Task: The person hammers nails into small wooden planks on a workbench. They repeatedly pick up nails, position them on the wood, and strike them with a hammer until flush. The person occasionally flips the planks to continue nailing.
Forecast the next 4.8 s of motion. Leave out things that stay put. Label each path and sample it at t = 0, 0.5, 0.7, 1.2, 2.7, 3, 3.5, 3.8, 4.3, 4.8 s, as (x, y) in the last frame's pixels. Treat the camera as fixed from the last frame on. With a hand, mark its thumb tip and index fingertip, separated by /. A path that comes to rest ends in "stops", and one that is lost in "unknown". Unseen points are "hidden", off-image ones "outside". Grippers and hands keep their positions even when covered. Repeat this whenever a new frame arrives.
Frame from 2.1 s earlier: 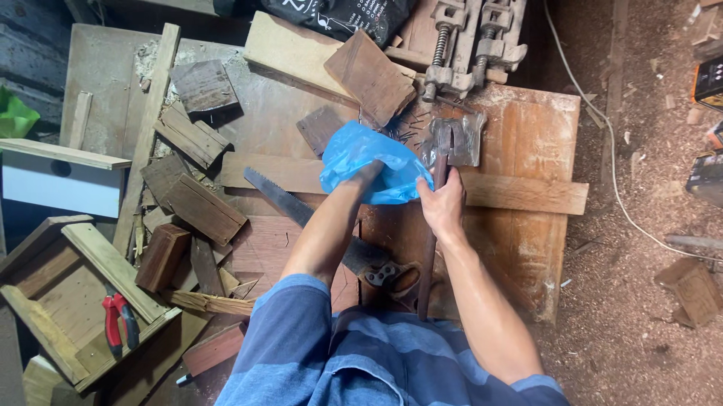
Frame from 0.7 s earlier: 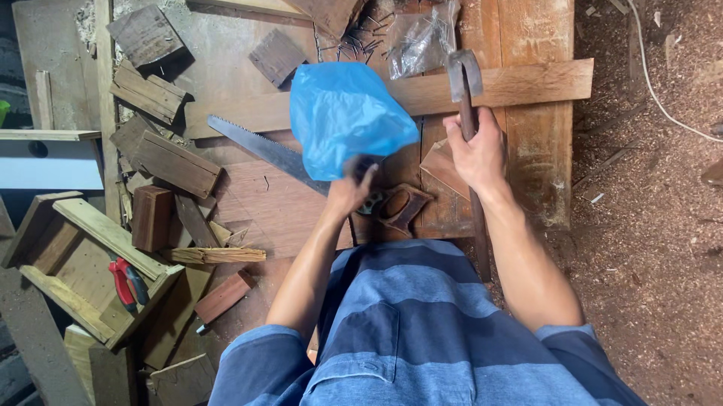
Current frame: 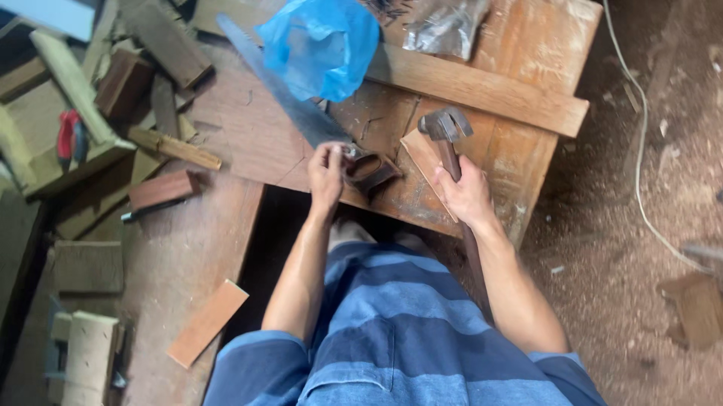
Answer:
claw hammer with wooden handle: (456, 180) (414, 193) (399, 208) (405, 210) (551, 213) (546, 210) (523, 202) (522, 198) (510, 201) (509, 210)
small flat orange plank: (208, 324) (208, 324) (208, 324) (291, 245) (553, 126) (546, 126) (540, 120) stops
left hand: (339, 148)/(345, 146) (318, 219)/(317, 218) (300, 259)/(308, 252) (338, 227)/(340, 230) (492, 169)/(479, 160) (490, 170)/(478, 162) (491, 173)/(477, 178) (478, 188)/(468, 188) (407, 99)/(404, 89) (443, 100)/(440, 105)
right hand: (436, 170)/(440, 171) (394, 194)/(393, 189) (378, 215)/(377, 207) (386, 219)/(385, 209) (541, 196)/(545, 196) (535, 191)/(541, 190) (487, 198)/(526, 188) (491, 200)/(522, 190) (484, 202)/(513, 191) (479, 200)/(506, 183)

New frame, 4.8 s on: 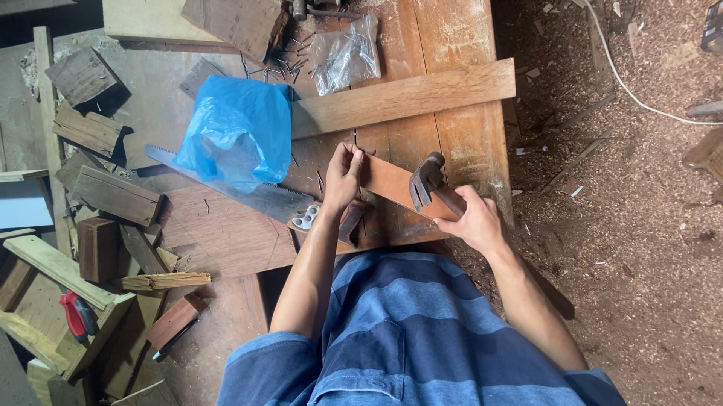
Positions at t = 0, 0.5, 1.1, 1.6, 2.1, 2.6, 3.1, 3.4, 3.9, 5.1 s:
claw hammer with wooden handle: (469, 217) (475, 215) (481, 218) (492, 209) (487, 213) (510, 184) (505, 186) (505, 187) (506, 185) (478, 202)
small flat orange plank: (411, 189) (407, 190) (409, 193) (421, 193) (419, 192) (437, 177) (434, 177) (435, 179) (438, 180) (446, 178)
small dark nail: (363, 151) (338, 151) (373, 160) (377, 169) (374, 170) (390, 169) (386, 168) (389, 170) (389, 171) (396, 169)
left hand: (360, 150)/(360, 155) (347, 148)/(344, 146) (374, 161)/(370, 157) (377, 168)/(373, 164) (373, 167)/(370, 162) (389, 168)/(385, 166) (388, 172)/(384, 167) (389, 173)/(386, 169) stops
right hand: (437, 220)/(455, 192) (441, 220)/(455, 189) (442, 220)/(456, 189) (457, 217)/(467, 179) (450, 214)/(459, 180) (475, 190)/(481, 154) (472, 194)/(476, 153) (472, 194)/(477, 153) (476, 193)/(480, 151) (463, 197)/(474, 182)

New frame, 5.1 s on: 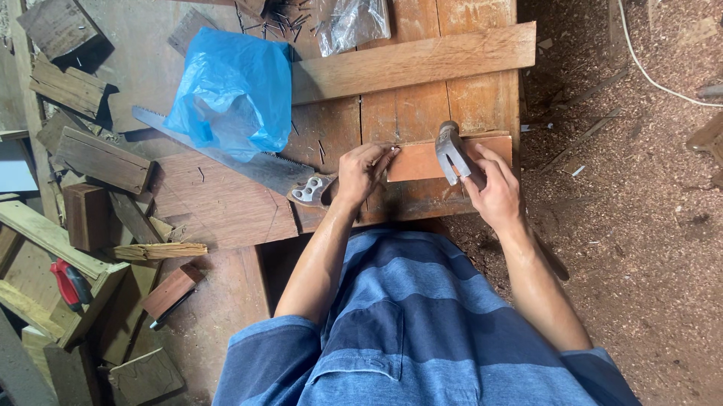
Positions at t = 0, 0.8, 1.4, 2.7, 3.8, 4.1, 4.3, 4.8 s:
claw hammer with wooden handle: (480, 184) (462, 199) (451, 196) (468, 171) (454, 189) (455, 193) (452, 192) (470, 162)
right hand: (464, 178)/(477, 163) (442, 194)/(443, 174) (434, 187)/(439, 177) (448, 169)/(453, 161) (431, 176)/(437, 167) (432, 181)/(437, 175) (434, 182)/(437, 172) (452, 158)/(465, 145)

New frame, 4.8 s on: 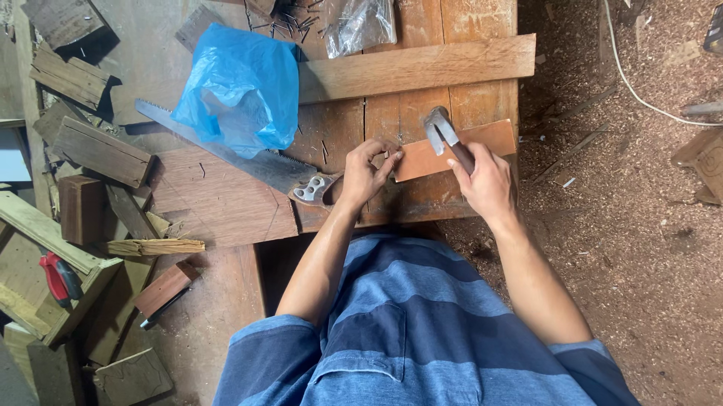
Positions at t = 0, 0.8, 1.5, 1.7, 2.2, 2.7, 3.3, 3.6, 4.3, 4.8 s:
claw hammer with wooden handle: (469, 166) (469, 170) (468, 171) (469, 171) (469, 174) (468, 174) (455, 196) (456, 194) (453, 192) (451, 188)
right hand: (452, 162)/(465, 149) (442, 179)/(469, 139) (441, 177)/(467, 137) (441, 179)/(468, 140) (441, 179)/(465, 141) (441, 181)/(459, 149) (433, 185)/(435, 163) stops

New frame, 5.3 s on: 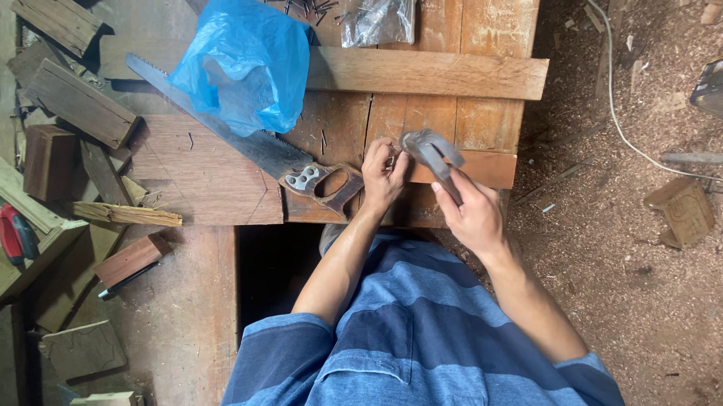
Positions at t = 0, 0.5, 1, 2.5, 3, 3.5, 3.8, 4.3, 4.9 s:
claw hammer with wooden handle: (455, 196) (468, 200) (487, 193) (507, 198) (497, 147) (482, 207) (483, 196) (503, 197) (502, 217)
small flat orange plank: (459, 168) (456, 170) (453, 169) (430, 143) (421, 144) (419, 174) (446, 190) (466, 178) (453, 167)
L-shaped joined wooden planks: hidden hidden hidden (454, 114) (454, 114) (454, 114) (454, 114) (402, 152) (391, 158)
small dark nail: hidden (402, 144) (405, 145) (391, 107) (405, 116) (419, 125) (427, 130) (461, 124) hidden
left hand: (403, 152)/(394, 154) (404, 150)/(396, 154) (406, 150)/(398, 150) (393, 106)/(381, 94) (374, 128)/(361, 125) (405, 124)/(399, 113) (433, 139)/(418, 114) (364, 157)/(360, 125) (475, 185)/(459, 140)
right hand: (436, 187)/(441, 167) (446, 187)/(450, 166) (469, 184)/(475, 184) (499, 172)/(510, 166) (479, 129)/(486, 123) (462, 188)/(464, 175) (458, 191)/(465, 178) (481, 184)/(494, 175) (497, 186)/(497, 189)

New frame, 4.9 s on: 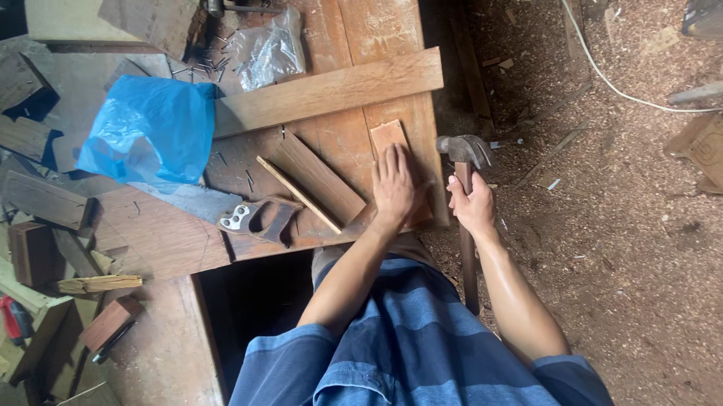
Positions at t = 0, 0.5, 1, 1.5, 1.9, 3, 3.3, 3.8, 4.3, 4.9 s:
claw hammer with wooden handle: (465, 209) (407, 193) (398, 194) (408, 189) (456, 176) (486, 201) (467, 195) (453, 169) (465, 168) (481, 160)
small flat orange plank: (400, 171) (389, 175) (398, 175) (399, 180) (401, 179) (400, 179) (391, 181) (383, 202) (401, 182) (410, 155)
L-shaped joined wooden planks: (313, 180) (313, 180) (313, 180) (313, 180) (313, 180) (313, 180) (313, 180) (313, 180) (317, 186) (332, 176)
small dark nail: hidden hidden hidden hidden hidden hidden (399, 122) hidden hidden (438, 126)
left hand: (427, 183)/(398, 144) (399, 190)/(394, 166) (406, 190)/(398, 162) (411, 193)/(403, 168) (419, 185)/(401, 155) (415, 197)/(397, 157) (392, 188)/(393, 158) (374, 208)/(391, 185) (311, 194)/(278, 169) (321, 181)/(297, 157)
right hand: (451, 180)/(455, 182) (386, 189)/(394, 161) (379, 186)/(390, 149) (393, 180)/(397, 156) (439, 160)/(448, 138) (467, 173)/(475, 178) (444, 168)/(460, 162) (424, 164)/(436, 141) (436, 154)/(453, 134) (456, 146)/(475, 122)

